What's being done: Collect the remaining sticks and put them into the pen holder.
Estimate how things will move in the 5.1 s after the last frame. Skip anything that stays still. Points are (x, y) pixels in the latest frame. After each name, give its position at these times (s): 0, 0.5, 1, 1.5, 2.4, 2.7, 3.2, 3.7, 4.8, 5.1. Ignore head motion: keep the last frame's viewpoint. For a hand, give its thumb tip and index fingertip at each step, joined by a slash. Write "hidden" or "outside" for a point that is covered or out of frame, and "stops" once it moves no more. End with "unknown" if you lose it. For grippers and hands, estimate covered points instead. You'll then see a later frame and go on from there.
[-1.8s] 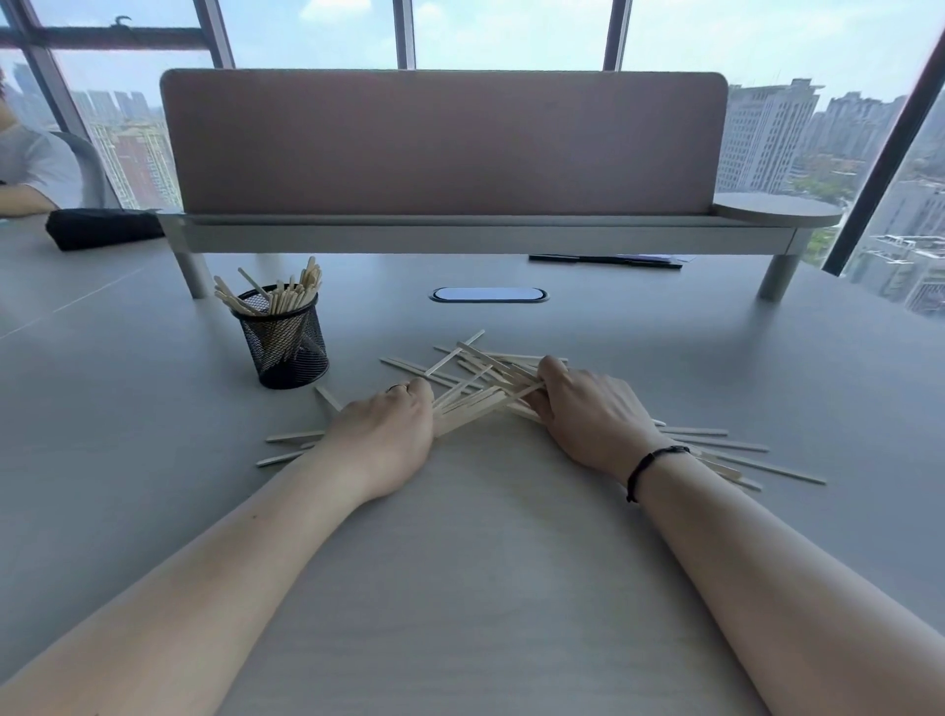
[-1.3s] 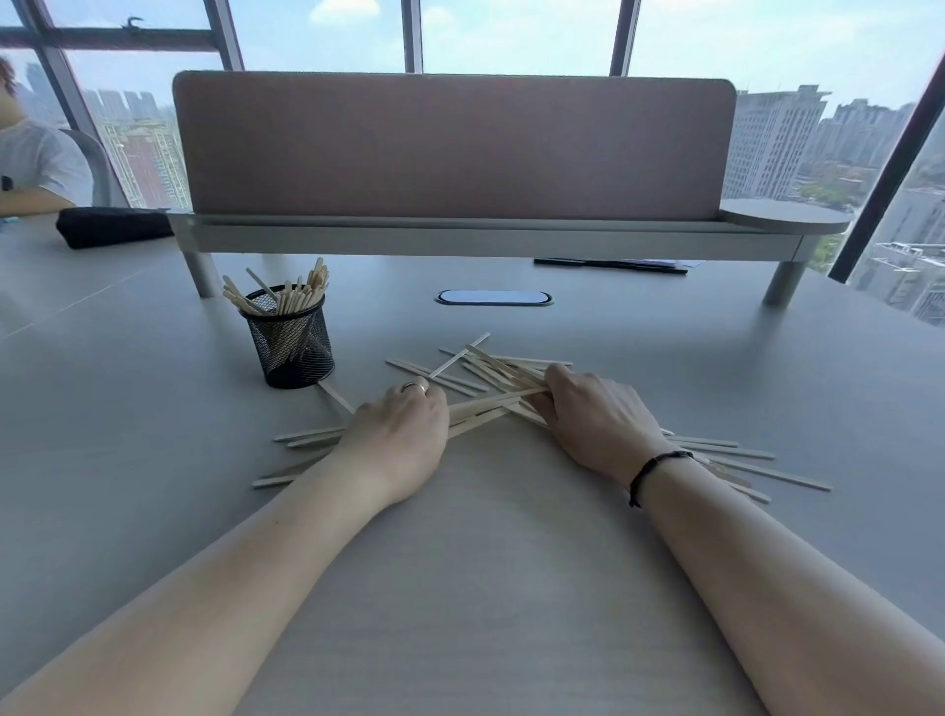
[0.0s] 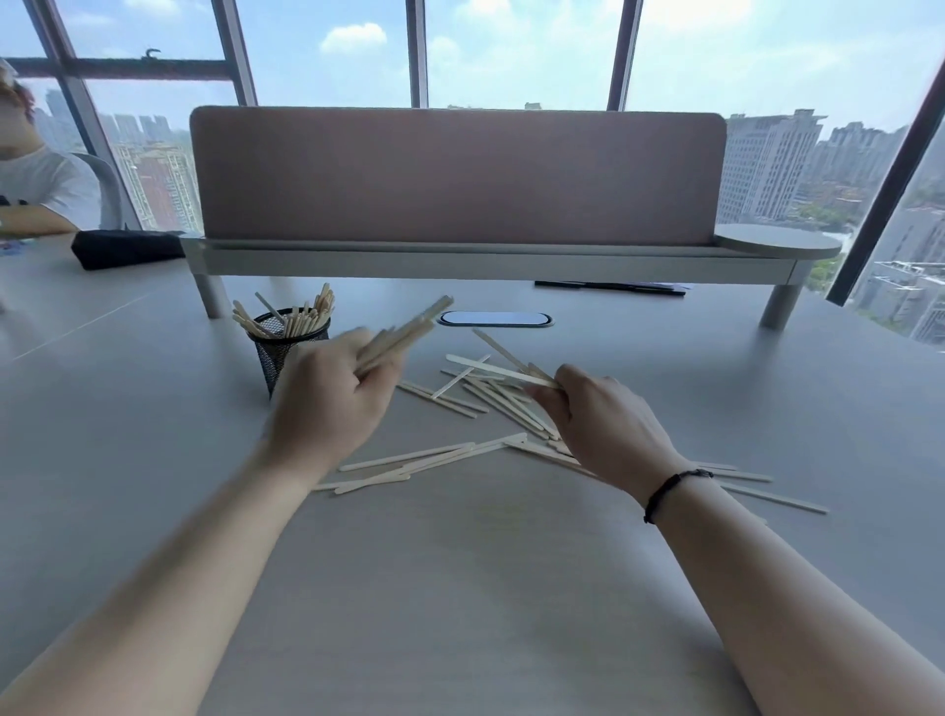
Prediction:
bundle of wooden sticks: (366, 357) (368, 366) (391, 394) (391, 408) (386, 412) (383, 413) (370, 410) (344, 394) (279, 368) (280, 368)
bundle of wooden sticks: (564, 396) (548, 355) (529, 329) (482, 400) (480, 413) (477, 417) (483, 423) (441, 406) (280, 278) (287, 303)
left hand: (403, 336)/(353, 381) (409, 329)/(386, 392) (432, 366)/(404, 431) (437, 365)/(405, 420) (432, 361)/(395, 423) (433, 362)/(395, 416) (422, 354)/(382, 413) (377, 329)/(368, 401) (302, 339)/(302, 381) (306, 346)/(297, 378)
right hand: (533, 382)/(576, 407) (513, 340)/(565, 375) (508, 244)/(538, 307) (440, 338)/(473, 387) (444, 347)/(464, 400) (427, 370)/(465, 413) (439, 350)/(491, 396) (405, 338)/(438, 388) (239, 215)/(262, 247) (261, 255)/(271, 262)

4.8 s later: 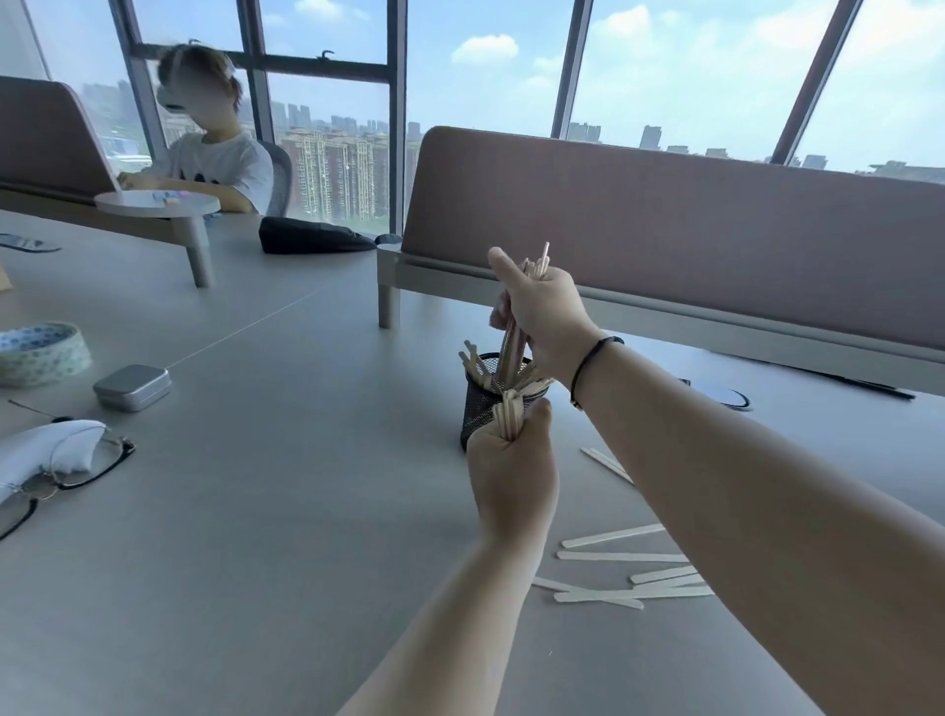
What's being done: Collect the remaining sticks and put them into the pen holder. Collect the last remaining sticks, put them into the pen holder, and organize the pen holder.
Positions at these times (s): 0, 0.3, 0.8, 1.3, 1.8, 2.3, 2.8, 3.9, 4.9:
bundle of wooden sticks: (509, 431) (510, 432) (521, 433) (512, 396) (512, 370) hidden hidden hidden hidden
bundle of wooden sticks: (518, 328) (513, 352) hidden hidden hidden hidden hidden hidden hidden
thick bundle of wooden sticks: hidden hidden hidden hidden hidden hidden (667, 566) (675, 560) (688, 588)
left hand: (540, 405)/(532, 452) (538, 411)/(531, 450) (550, 416)/(531, 458) (536, 417)/(521, 459) (529, 416)/(535, 438) (579, 430)/(565, 465) (723, 666)/(682, 514) (729, 622)/(661, 511) (726, 674)/(669, 499)
right hand: (491, 254)/(511, 293) (499, 298)/(504, 305) (492, 307)/(516, 336) (490, 357)/(529, 366) (507, 313)/(528, 336) (563, 288)/(553, 294) (734, 472)/(727, 479) (742, 501)/(726, 516) outside/(768, 583)

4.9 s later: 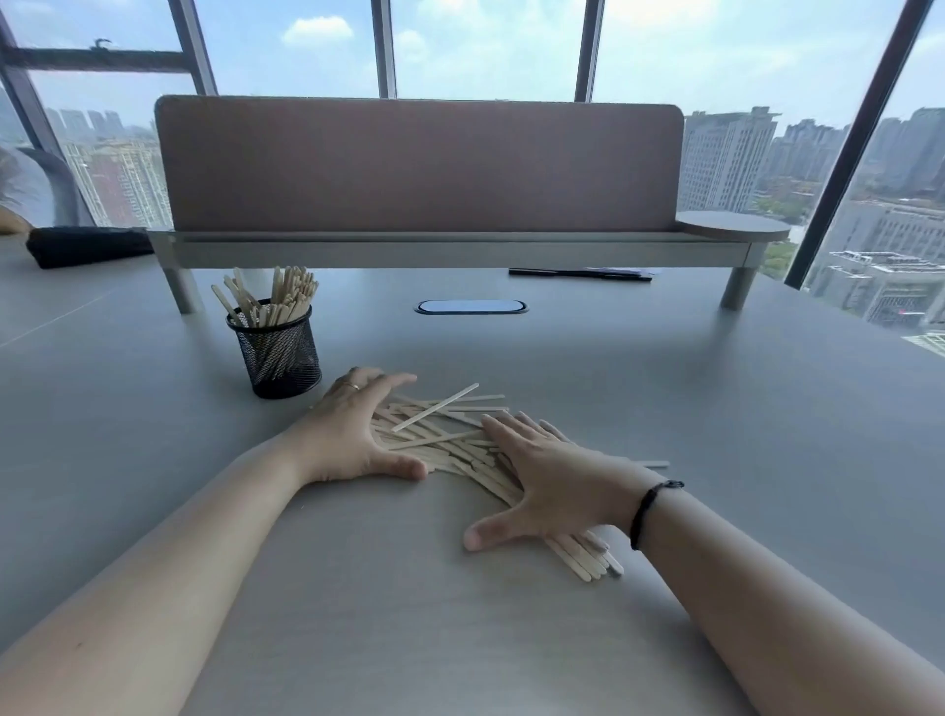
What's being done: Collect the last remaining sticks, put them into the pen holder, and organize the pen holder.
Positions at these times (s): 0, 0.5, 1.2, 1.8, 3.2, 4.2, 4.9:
thick bundle of wooden sticks: (421, 433) (425, 424) (430, 425) (428, 431) (429, 426) (450, 424) (465, 426)
small bundle of wooden sticks: (554, 520) (573, 466) (567, 411) (571, 399) (483, 423) hidden hidden
left hand: (426, 472)/(418, 378) (427, 445)/(417, 401) (434, 454)/(431, 405) (433, 458)/(436, 426) (431, 452)/(424, 386) (441, 448)/(439, 385) (485, 461)/(453, 379)
right hand: (466, 544)/(481, 413) (532, 469)/(525, 416) (537, 412)/(530, 392) (556, 393)/(550, 381) (466, 460)/(472, 399) (462, 401)/(472, 398) (514, 337)/(499, 376)

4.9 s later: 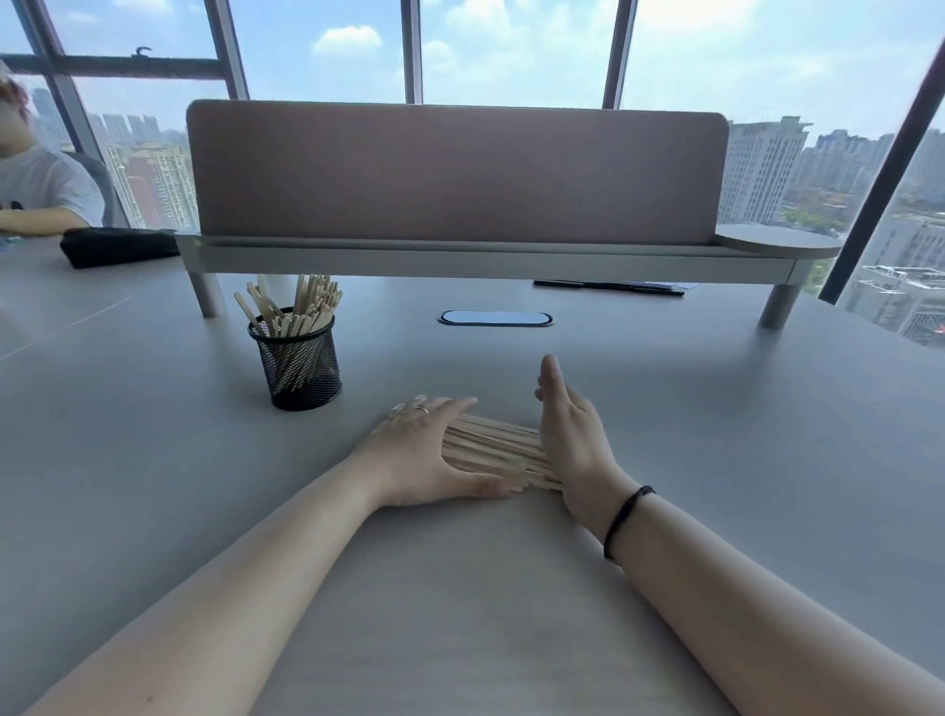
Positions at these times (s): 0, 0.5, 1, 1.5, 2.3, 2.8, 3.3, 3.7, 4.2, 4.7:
thick bundle of wooden sticks: (490, 449) (486, 447) (474, 453) (473, 451) (426, 395) (381, 379) (390, 388) (391, 394) stops
small bundle of wooden sticks: hidden hidden hidden hidden (459, 471) (450, 470) (477, 465) stops
left hand: (512, 490)/(479, 397) (531, 481)/(486, 418) (507, 462)/(472, 431) (510, 463)/(486, 428) (479, 403)/(423, 412) (424, 355)/(379, 409) (437, 363)/(399, 421) (437, 363)/(396, 421) (429, 367)/(391, 413) (425, 366)/(392, 415)
right hand: (547, 357)/(528, 396) (517, 353)/(497, 389) (472, 412)/(498, 461) (469, 414)/(481, 440) (452, 445)/(465, 422) (448, 474)/(459, 461) (480, 464)/(476, 460) (479, 469)/(478, 464) (487, 468)/(491, 469) (484, 468)/(497, 469)

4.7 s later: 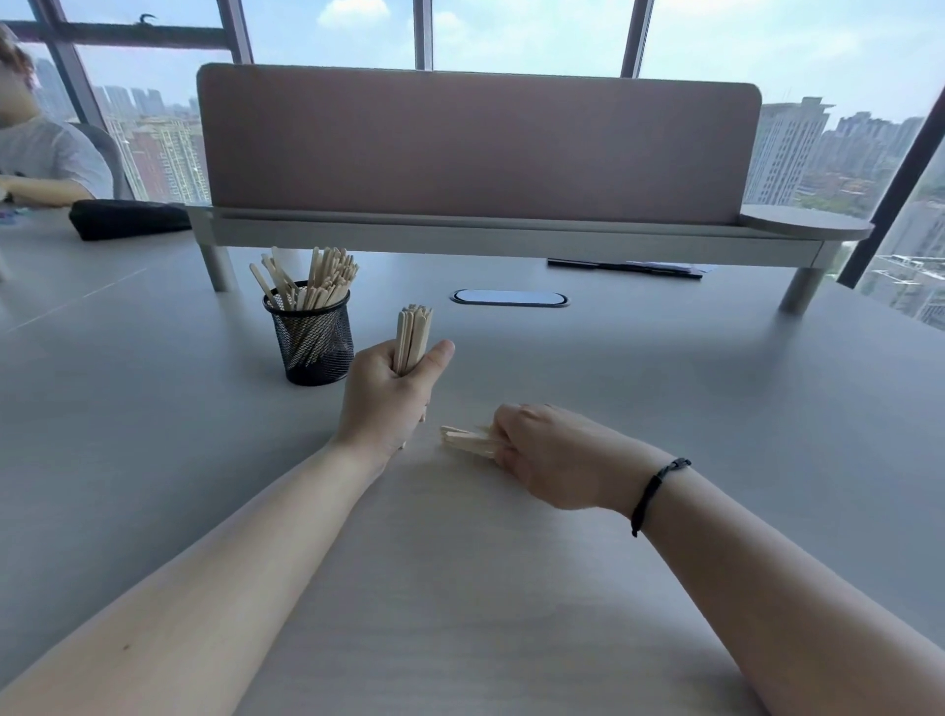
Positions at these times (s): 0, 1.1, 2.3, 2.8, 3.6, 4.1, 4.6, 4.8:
thick bundle of wooden sticks: (406, 372) (388, 375) (264, 343) (267, 336) (306, 231) (330, 291) hidden hidden
small bundle of wooden sticks: (499, 447) (562, 397) (289, 266) hidden hidden hidden hidden hidden
left hand: (444, 342)/(409, 391) (423, 326)/(404, 383) (283, 307)/(303, 340) (299, 311)/(293, 348) (329, 310)/(274, 326) (346, 337)/(291, 302) (351, 347)/(297, 325) (367, 338)/(299, 321)
right hand: (502, 446)/(515, 447) (522, 327)/(567, 384) (262, 206)/(272, 230) (181, 211)/(235, 242) (282, 146)/(323, 174) (305, 252)/(324, 265) (330, 207)/(334, 241) (279, 302)/(359, 247)

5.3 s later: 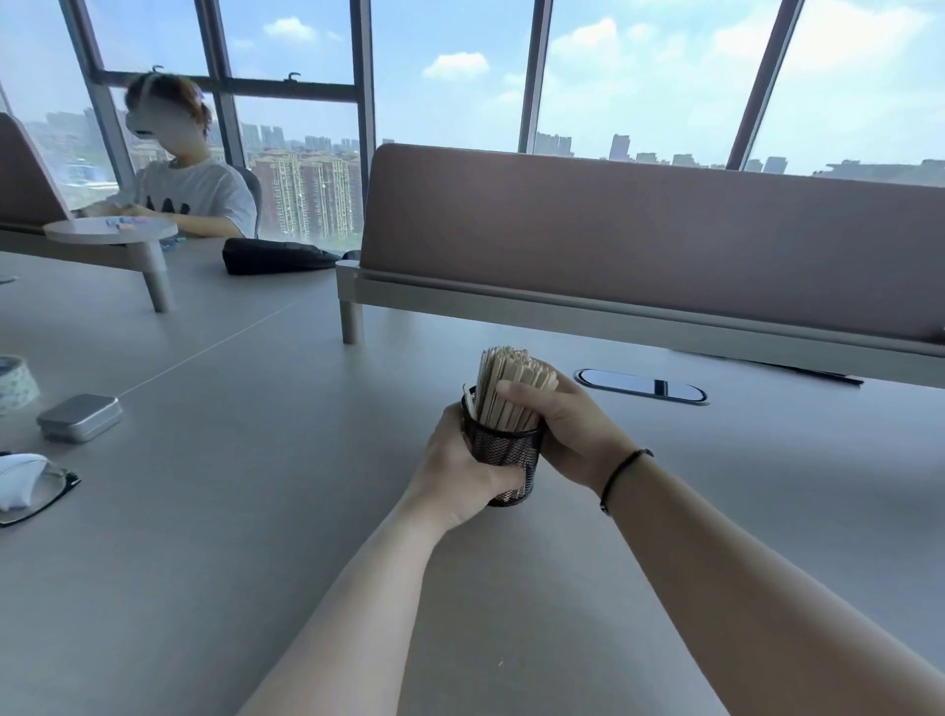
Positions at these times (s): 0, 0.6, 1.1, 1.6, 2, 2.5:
black mesh pen holder: (502, 449) (496, 449) (504, 449) (516, 440) (520, 429) (513, 362)
left hand: (520, 471)/(493, 420) (532, 457)/(478, 421) (538, 469)/(508, 427) (534, 490)/(485, 433) (529, 473)/(485, 426) (527, 394)/(484, 374)
right hand: (494, 395)/(492, 376) (457, 420)/(505, 364) (525, 367)/(495, 390) (502, 490)/(520, 430) (507, 474)/(529, 420) (510, 440)/(539, 388)

